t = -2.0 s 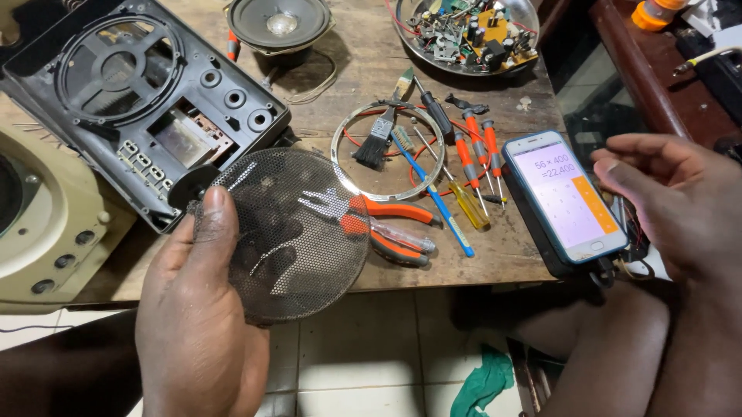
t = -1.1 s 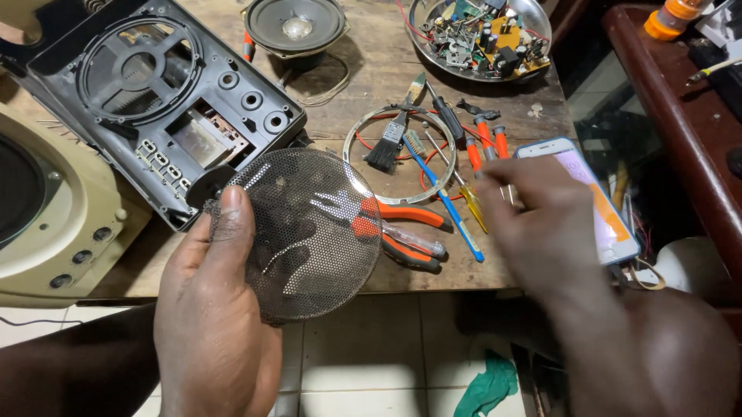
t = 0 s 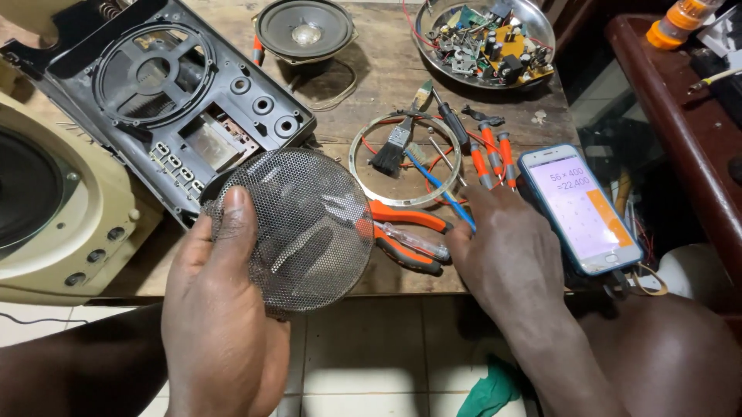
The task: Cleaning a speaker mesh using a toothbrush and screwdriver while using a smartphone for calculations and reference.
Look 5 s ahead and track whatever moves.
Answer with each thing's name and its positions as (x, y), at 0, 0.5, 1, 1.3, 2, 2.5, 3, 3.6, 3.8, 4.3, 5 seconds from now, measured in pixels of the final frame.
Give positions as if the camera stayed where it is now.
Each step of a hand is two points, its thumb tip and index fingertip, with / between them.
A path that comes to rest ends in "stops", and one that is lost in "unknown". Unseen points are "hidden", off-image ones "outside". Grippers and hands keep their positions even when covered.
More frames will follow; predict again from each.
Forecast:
blue toothbrush: (450, 202) (511, 196) (685, 112) (655, 113) (589, 130) (615, 134) (616, 134) (690, 158) (688, 166) (679, 156) (704, 105)
left hand: (230, 180)/(280, 168) (227, 186)/(276, 174) (232, 188)/(280, 178) (232, 189)/(277, 180) (234, 193)/(279, 184) (233, 185)/(279, 180) (236, 191)/(280, 185) (236, 196)/(280, 190) (240, 197)/(282, 193) (237, 206)/(279, 203) (243, 200)/(283, 193)
right hand: (468, 216)/(465, 200) (546, 186)/(544, 164) (604, 212)/(603, 194) (595, 215)/(596, 194) (580, 215)/(586, 193) (592, 223)/(602, 197) (597, 226)/(609, 200) (639, 243)/(658, 218) (649, 246)/(667, 221) (637, 245)/(658, 219) (612, 215)/(606, 185)

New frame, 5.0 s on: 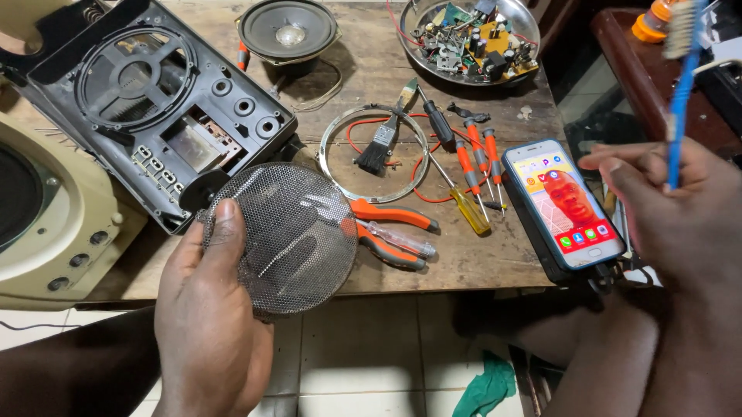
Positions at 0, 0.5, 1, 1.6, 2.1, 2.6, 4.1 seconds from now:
blue toothbrush: (681, 98) (570, 123) (591, 119) (655, 145) (632, 156) (640, 116) (358, 215)
left hand: (222, 203)/(264, 195) (221, 209)/(263, 199) (220, 211)/(266, 204) (217, 211)/(263, 204) (217, 212)/(264, 204) (219, 210)/(266, 202) (187, 208)/(245, 178)
right hand: (597, 210)/(591, 180) (576, 186)/(552, 158) (584, 187)/(593, 191) (606, 230)/(611, 196) (603, 257)/(611, 212) (579, 180)/(602, 184) (420, 247)/(418, 271)

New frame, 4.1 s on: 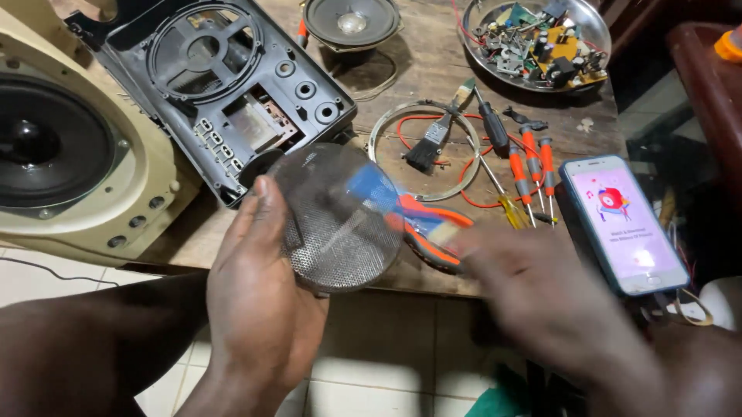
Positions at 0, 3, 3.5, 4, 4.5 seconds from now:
round metal speaker mesh: (332, 217) (350, 228) (372, 221) (364, 235) (354, 220)
blue toothbrush: (412, 212) (626, 295) (643, 226) (512, 225) (368, 300)
left hand: (260, 186)/(314, 163) (306, 198)/(349, 179) (295, 188)/(331, 164) (255, 172)/(358, 117) (233, 175)/(334, 91)
right hand: (474, 252)/(467, 277) (572, 193)/(554, 186) (459, 271)/(505, 279) (521, 277)/(461, 250) (449, 308)/(429, 313)

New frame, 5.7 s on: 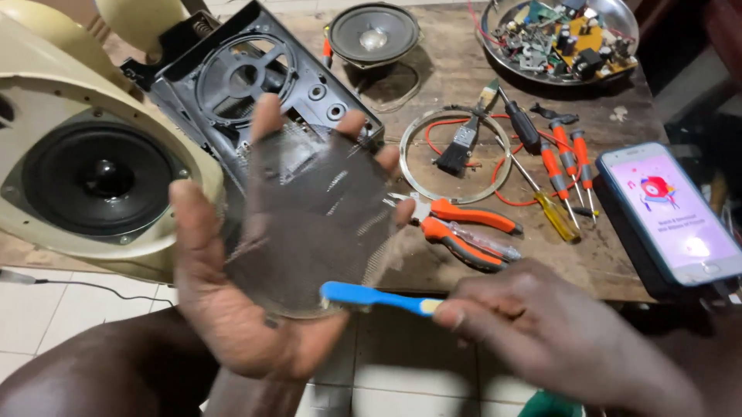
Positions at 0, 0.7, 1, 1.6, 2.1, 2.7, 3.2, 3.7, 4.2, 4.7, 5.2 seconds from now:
round metal speaker mesh: (311, 222) (325, 233) (319, 238) (345, 238) (279, 219) (322, 239) (341, 252) (294, 233) (278, 228) (285, 224) (438, 256)
blue toothbrush: (400, 302) (336, 320) (337, 319) (365, 307) (350, 322) (334, 284) (379, 240) (378, 260) (356, 301) (398, 240) (611, 131)
left hand: (188, 192)/(280, 104) (179, 219)/(286, 133) (228, 214)/(270, 149) (244, 206)/(324, 116) (187, 219)/(249, 88) (273, 235)/(273, 149) (313, 233)/(307, 152) (211, 196)/(243, 112) (182, 192)/(241, 111) (186, 191)/(247, 110) (398, 265)/(421, 167)
right hand: (444, 322)/(479, 349) (388, 349)/(413, 402) (393, 345)/(414, 404) (416, 327)/(402, 323) (425, 354)/(415, 385) (391, 337)/(393, 384) (429, 298)/(431, 341) (445, 301)/(445, 326) (434, 326)/(424, 332) (466, 288)/(461, 319) (522, 248)/(572, 244)

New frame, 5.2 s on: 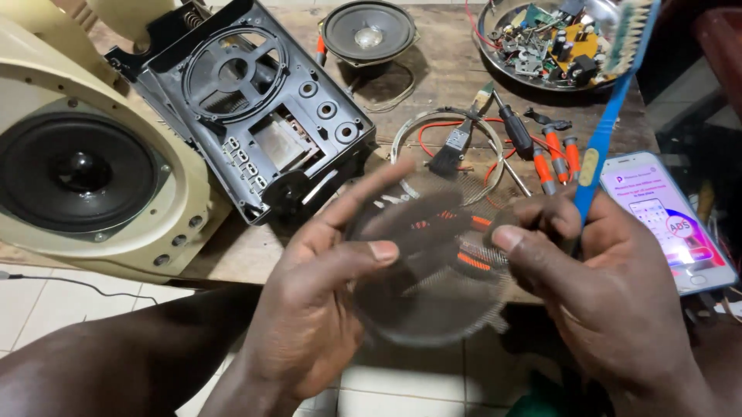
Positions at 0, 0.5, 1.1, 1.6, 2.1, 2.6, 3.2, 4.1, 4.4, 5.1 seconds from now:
round metal speaker mesh: (427, 257) (436, 285) (440, 281) (404, 259) (381, 250) (338, 233) (349, 235) (390, 257) (399, 259) (416, 260)
blue toothbrush: (603, 133) (575, 139) (571, 161) (483, 179) (450, 217) (490, 180) (459, 201) stops
yellow-handled screwdriver: (518, 182) (518, 182) (518, 182) (518, 182) (518, 182) (518, 182) (537, 201) (503, 232) (472, 238) (491, 262)
left hand: (385, 267)/(411, 165) (425, 267)/(438, 234) (430, 265)/(445, 234) (384, 233)/(397, 199) (360, 224)/(369, 189) (312, 209)/(321, 175) (323, 214)/(333, 180) (367, 231)/(376, 201) (379, 235)/(389, 202) (398, 237)/(409, 202)
right hand: (511, 250)/(561, 247) (483, 261)/(497, 228) (480, 251)/(502, 237) (531, 215)/(531, 264) (492, 238)/(510, 268) (528, 217)/(522, 213) (543, 224)/(552, 198) (611, 250)/(635, 201) (534, 242)/(613, 212) (488, 240)/(511, 226)

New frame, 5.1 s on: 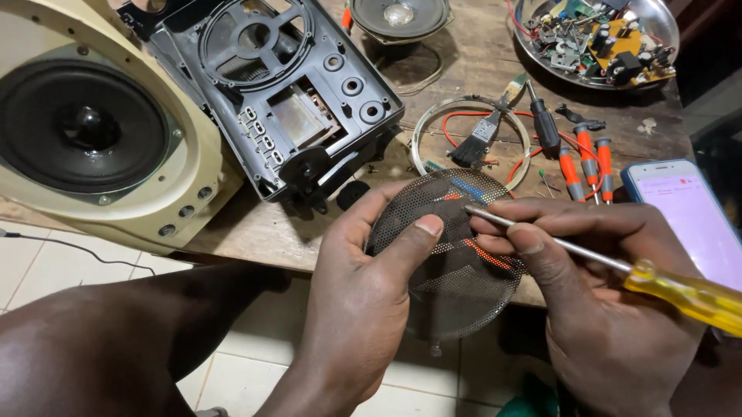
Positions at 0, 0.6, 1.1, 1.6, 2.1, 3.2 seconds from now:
round metal speaker mesh: (446, 254) (448, 250) (449, 251) (454, 251) (452, 255) (412, 240)
yellow-handled screwdriver: hidden (583, 286) (572, 282) (602, 273) (616, 267) (612, 147)
left hand: (431, 227)/(443, 191) (434, 234)/(449, 196) (434, 234)/(450, 195) (438, 234)/(455, 198) (436, 235)/(452, 196) (400, 215)/(412, 179)
right hand: (528, 240)/(555, 227) (511, 250)/(560, 236) (515, 244)/(546, 247) (525, 241)/(575, 234) (528, 239)/(575, 231) (593, 207)/(592, 227)

